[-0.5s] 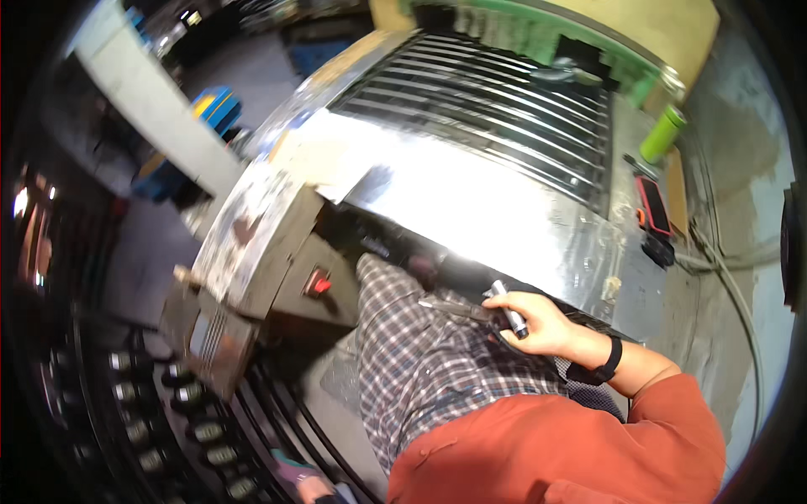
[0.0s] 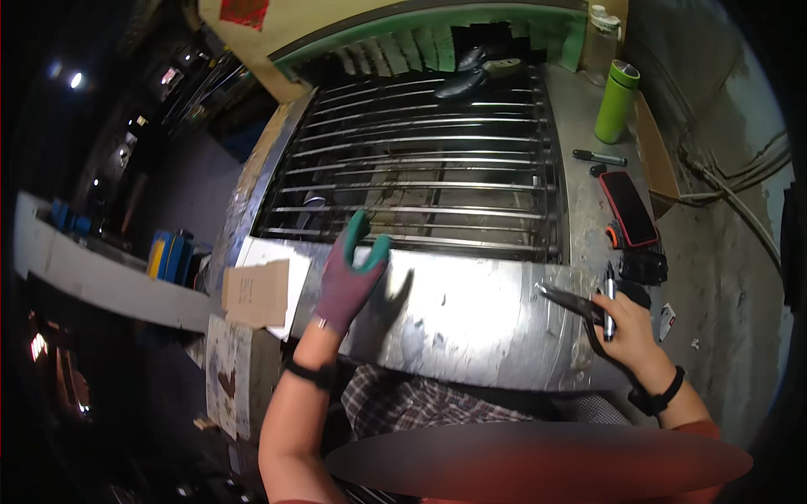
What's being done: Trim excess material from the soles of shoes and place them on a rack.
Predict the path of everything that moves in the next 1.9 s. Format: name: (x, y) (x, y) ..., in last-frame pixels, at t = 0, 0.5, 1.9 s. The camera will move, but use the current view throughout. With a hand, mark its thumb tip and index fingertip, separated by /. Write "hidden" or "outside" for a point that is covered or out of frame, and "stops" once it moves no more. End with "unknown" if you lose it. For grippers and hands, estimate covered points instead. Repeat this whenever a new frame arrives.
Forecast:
black shoe with white sole on a last: (477, 79) (477, 79) (392, 453)
black-handled scissors: (575, 304) hidden (430, 448)
silver and black marker: (609, 304) hidden (456, 446)
left hand: (385, 250)/(358, 216) (476, 107)/(447, 69) (371, 460)/(411, 439)
right hand: (597, 329)/(596, 301) (599, 376)/(603, 358) (445, 464)/(432, 447)

